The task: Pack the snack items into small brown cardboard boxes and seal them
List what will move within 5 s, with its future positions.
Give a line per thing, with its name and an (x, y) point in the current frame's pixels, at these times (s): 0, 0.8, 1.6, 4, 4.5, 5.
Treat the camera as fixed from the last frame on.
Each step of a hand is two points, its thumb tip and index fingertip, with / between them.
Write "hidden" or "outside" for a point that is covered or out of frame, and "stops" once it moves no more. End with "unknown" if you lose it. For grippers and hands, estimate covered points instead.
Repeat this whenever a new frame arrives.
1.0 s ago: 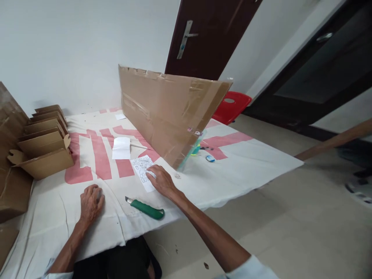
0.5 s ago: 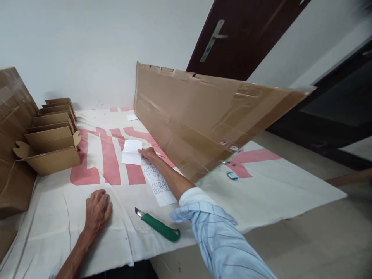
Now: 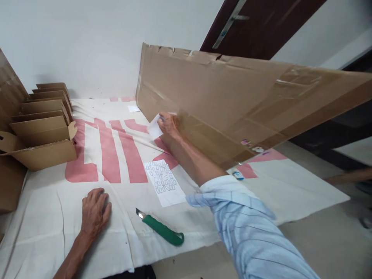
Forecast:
folded white paper: (155, 127) (152, 143) stops
green utility knife: (160, 229) (160, 229) (160, 229) (155, 244) (189, 224) (187, 224)
left hand: (106, 202)/(108, 197) (106, 201)/(108, 191) (83, 276)/(86, 258) outside outside outside
right hand: (159, 120)/(156, 121) (170, 151)/(166, 152) (207, 205)/(202, 192) (156, 246)/(158, 234) (189, 229)/(188, 220) (188, 227)/(188, 221)

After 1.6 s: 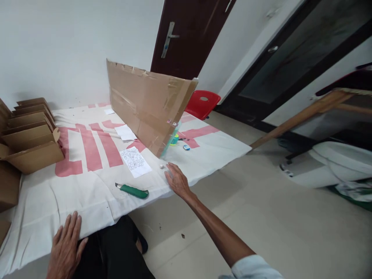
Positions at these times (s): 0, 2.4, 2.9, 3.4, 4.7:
green utility knife: (133, 191) (130, 202) (153, 187) (152, 187) (154, 202)
small closed brown cardboard box: (3, 231) outside outside outside (79, 213)
left hand: (82, 234)/(82, 217) outside outside outside (68, 253)/(45, 215)
right hand: (166, 173)/(163, 166) (133, 206)/(135, 199) (155, 191)/(156, 187) (155, 190)/(156, 187) (119, 197)/(119, 191)

